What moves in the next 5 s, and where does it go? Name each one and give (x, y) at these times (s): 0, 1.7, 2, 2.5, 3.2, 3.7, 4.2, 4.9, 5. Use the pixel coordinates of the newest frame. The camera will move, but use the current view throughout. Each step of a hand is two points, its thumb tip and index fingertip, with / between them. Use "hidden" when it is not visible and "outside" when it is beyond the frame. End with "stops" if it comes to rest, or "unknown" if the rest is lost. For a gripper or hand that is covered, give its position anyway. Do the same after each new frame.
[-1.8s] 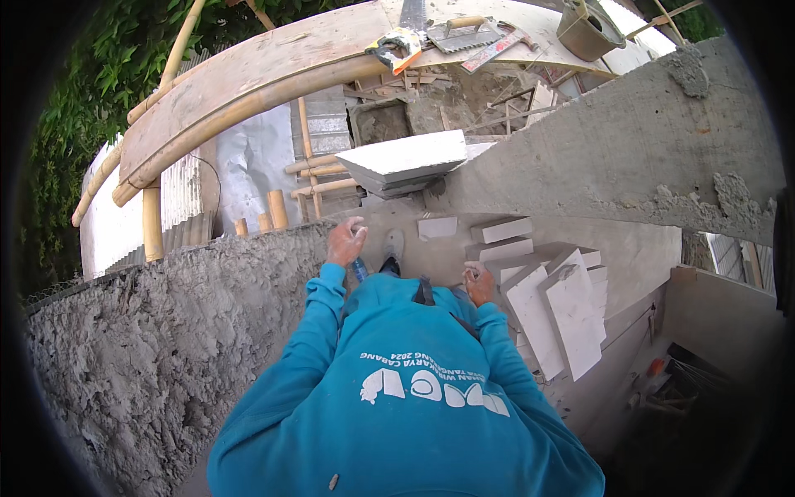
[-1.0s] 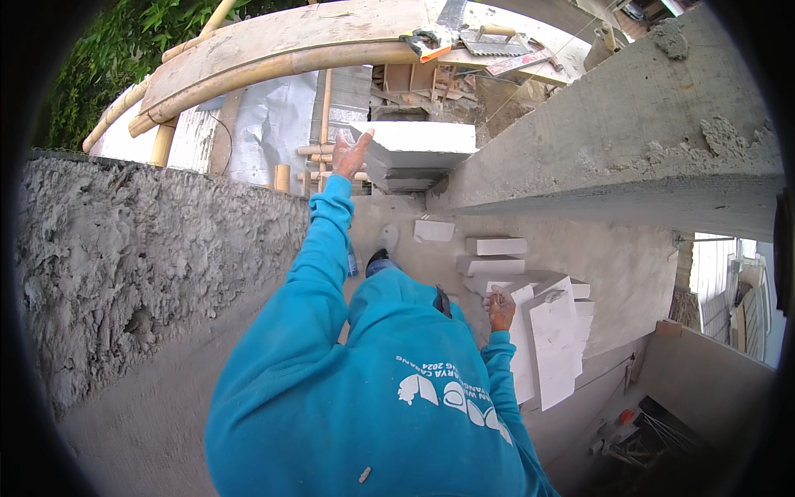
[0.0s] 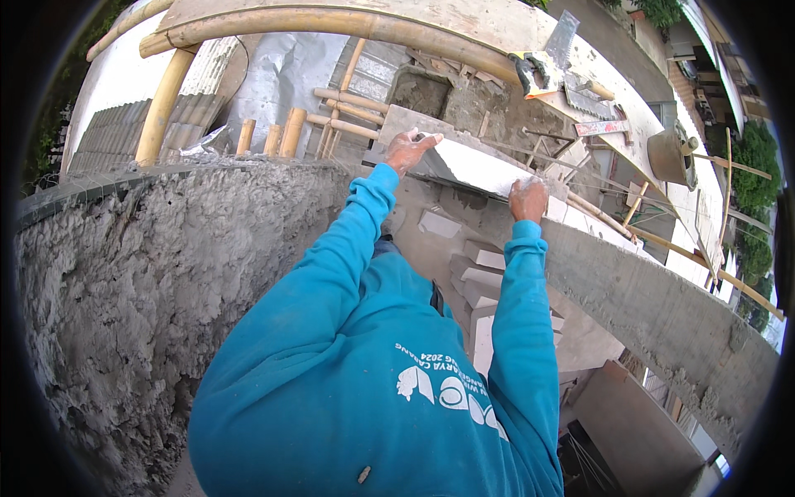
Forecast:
white concrete block: (519, 363) (519, 363) (519, 363) (519, 363) (507, 357) (492, 362) (473, 362) (404, 263) (389, 209)
left hand: (441, 139)/(413, 131) (414, 216)/(404, 207) (441, 248)/(431, 235) (493, 307)/(486, 285) (519, 335)/(520, 311) (508, 332)/(500, 305) (475, 327)/(457, 306) (343, 141)/(299, 110) (310, 9)/outside
right hand: (515, 182)/(529, 184) (468, 336)/(470, 331) (465, 346)/(465, 342) (481, 389)/(479, 394) (498, 409)/(489, 407) (478, 415)/(469, 413) (493, 404)/(482, 399) (464, 313)/(447, 303) (458, 295)/(438, 285)

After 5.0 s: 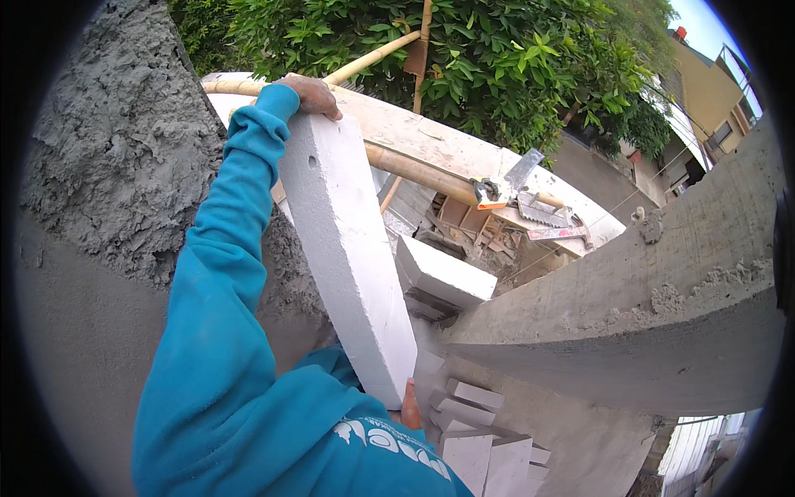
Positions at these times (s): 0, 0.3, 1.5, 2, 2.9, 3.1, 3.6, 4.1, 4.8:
white concrete block: (354, 255) (358, 177) (380, 150) (360, 118) (350, 126) (356, 124) (362, 130) (372, 119) (371, 107)
red-handled claw hammer: (559, 232) (559, 232) (559, 232) (559, 232) (559, 232) (559, 232) (559, 232) (559, 232) (573, 254)
left hand: (336, 120)/(322, 111) (339, 41)/(328, 40) (323, 84)/(320, 94) (346, 160)/(336, 180) (383, 179)/(369, 187) (379, 171)/(362, 183) (352, 166)/(333, 163) (358, 148)/(349, 149) (324, 134)/(315, 150)
right hand: (415, 383)/(400, 379) (426, 328)/(412, 327) (433, 221)/(443, 235) (384, 180)/(405, 192) (413, 176)/(432, 182) (408, 169)/(430, 182) (388, 190)/(416, 206) (389, 198)/(412, 209) (555, 252)/(560, 267)

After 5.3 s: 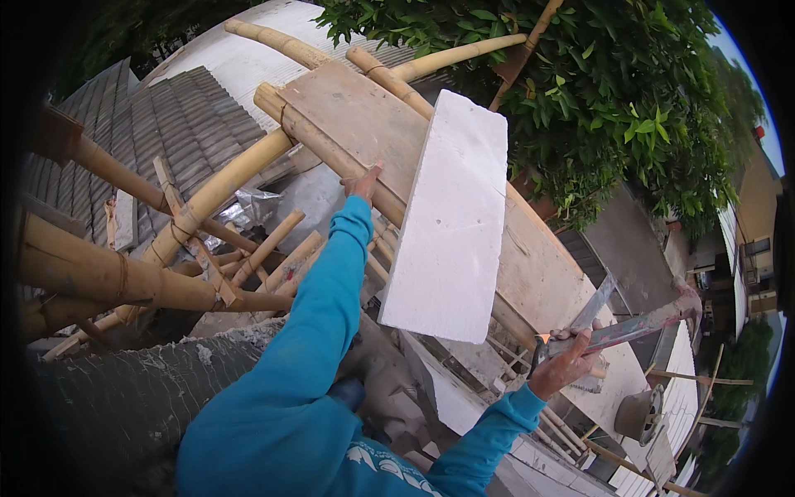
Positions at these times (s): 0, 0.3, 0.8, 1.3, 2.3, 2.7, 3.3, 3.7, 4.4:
white concrete block: (453, 217) (453, 217) (453, 217) (453, 217) (459, 217) (453, 215) (380, 156) stops
red-handled claw hammer: (634, 328) (449, 101) (401, 93) (433, 99) (538, 274) (532, 300) (465, 184) (474, 271) outside
left hand: (377, 165)/(349, 179) (389, 166)/(354, 186) (384, 174)/(344, 191) (393, 166)/(361, 182) (419, 276)/(420, 275) (408, 271)/(411, 266) (333, 187)/(336, 186) (302, 215)/(305, 220) (363, 360)/(360, 346)
right hand: (589, 330)/(594, 322) (421, 147)/(431, 147) (395, 125)/(408, 126) (425, 133)/(431, 142) (499, 308)/(508, 302) (481, 318)/(491, 310) (421, 217)/(431, 213) (418, 298)/(430, 290) outside

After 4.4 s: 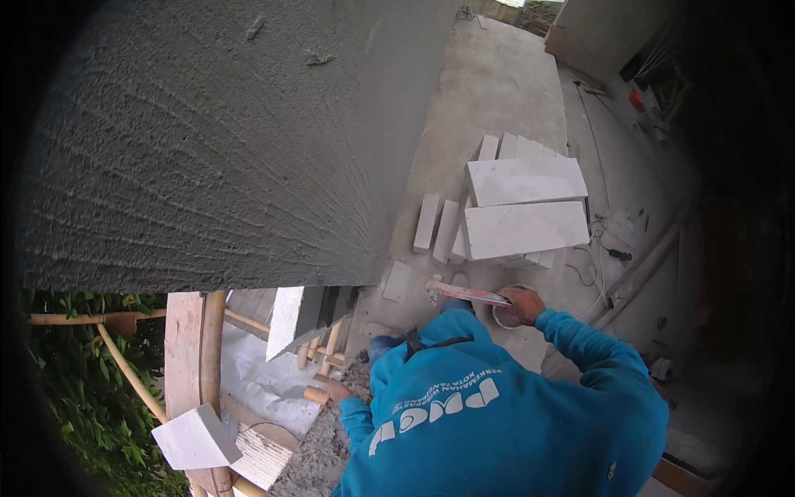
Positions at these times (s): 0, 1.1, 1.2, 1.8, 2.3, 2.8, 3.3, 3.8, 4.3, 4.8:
white concrete block: (527, 229) (527, 229) (527, 229) (527, 229) (527, 229) (527, 229) (521, 234) (524, 235) (511, 279) (377, 398)
red-handled claw hammer: (470, 294) (431, 300) (398, 327) (182, 248) (200, 250) stops
left hand: (339, 375)/(334, 380) (397, 349)/(396, 353) (389, 368)/(390, 370) (379, 387)/(381, 384) (365, 382)/(368, 378) (416, 318)/(408, 322) (449, 246)/(435, 253) (471, 238)/(455, 248) (437, 296)/(432, 303) (239, 463)/(240, 464)
right hand: (505, 311)/(502, 294) (468, 295)/(459, 285) (438, 317)/(423, 307) (204, 266)/(202, 249) (229, 302)/(214, 281) (487, 266)/(491, 258) (587, 237)/(589, 246) (589, 233)/(583, 245) (584, 254)/(575, 267) (480, 292)/(472, 310)

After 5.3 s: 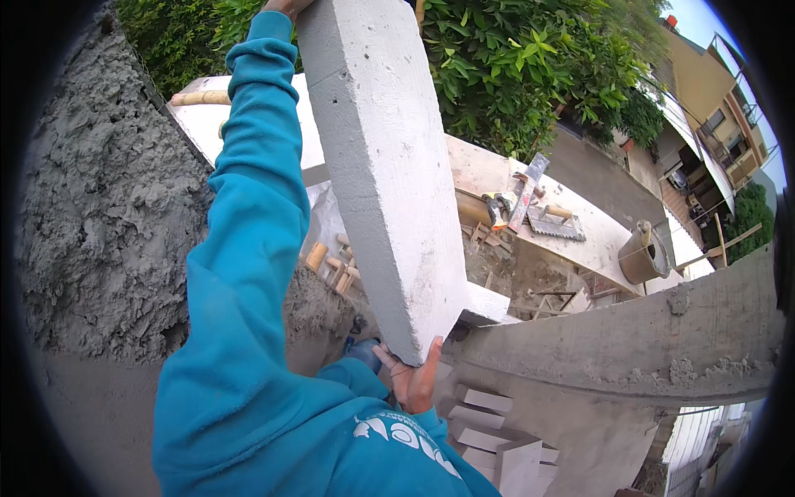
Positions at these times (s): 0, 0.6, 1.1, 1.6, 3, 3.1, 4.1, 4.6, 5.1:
white concrete block: (385, 174) (358, 158) (344, 136) (317, 122) (318, 112) stops
white concrete block: (519, 470) (519, 470) (519, 470) (519, 470) (519, 470) (519, 470) (503, 476) (509, 482) (475, 483)
left hand: outside (265, 87)/(268, 97) (287, 103)/(263, 121) (291, 110)/(262, 111) (328, 371)/(324, 350) (326, 369)/(321, 348) (444, 424)/(448, 408) (518, 445)/(512, 432) (478, 439)/(466, 431)
right hand: (442, 342)/(411, 324) (446, 239)/(442, 241) (365, 188)/(397, 201) (307, 182)/(339, 172) (490, 455)/(476, 444) (493, 453)/(478, 442) outside outside outside

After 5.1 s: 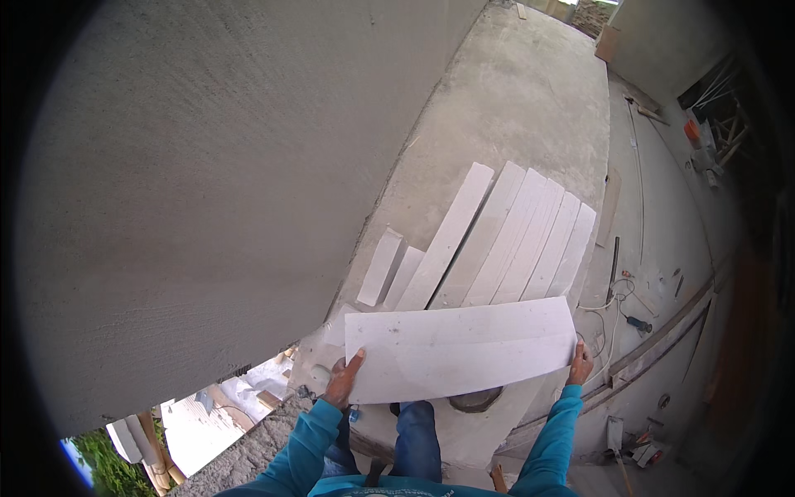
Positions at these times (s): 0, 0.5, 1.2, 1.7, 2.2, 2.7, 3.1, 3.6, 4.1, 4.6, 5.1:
white concrete block: (462, 349) (454, 372) (343, 486) outside (154, 460) (108, 432) (113, 446) (114, 441) (110, 448) (110, 450) (111, 444)
left hand: (365, 352)/(368, 352) (373, 398)/(382, 407) outside outside outside/(285, 494) (164, 467)/(169, 450) (137, 467)/(141, 454) (129, 451)/(137, 444) (122, 446)/(134, 442) (136, 455)/(156, 472) (139, 449)/(150, 460)
right hand: (579, 340)/(582, 342) (549, 337)/(537, 333) (346, 420)/(363, 404) (259, 478)/(253, 430) (103, 448)/(82, 394) (65, 389)/(64, 368) (86, 406)/(90, 402) (95, 408)/(102, 401) (104, 421)/(102, 408) (104, 411)/(110, 404) (113, 414)/(119, 403)

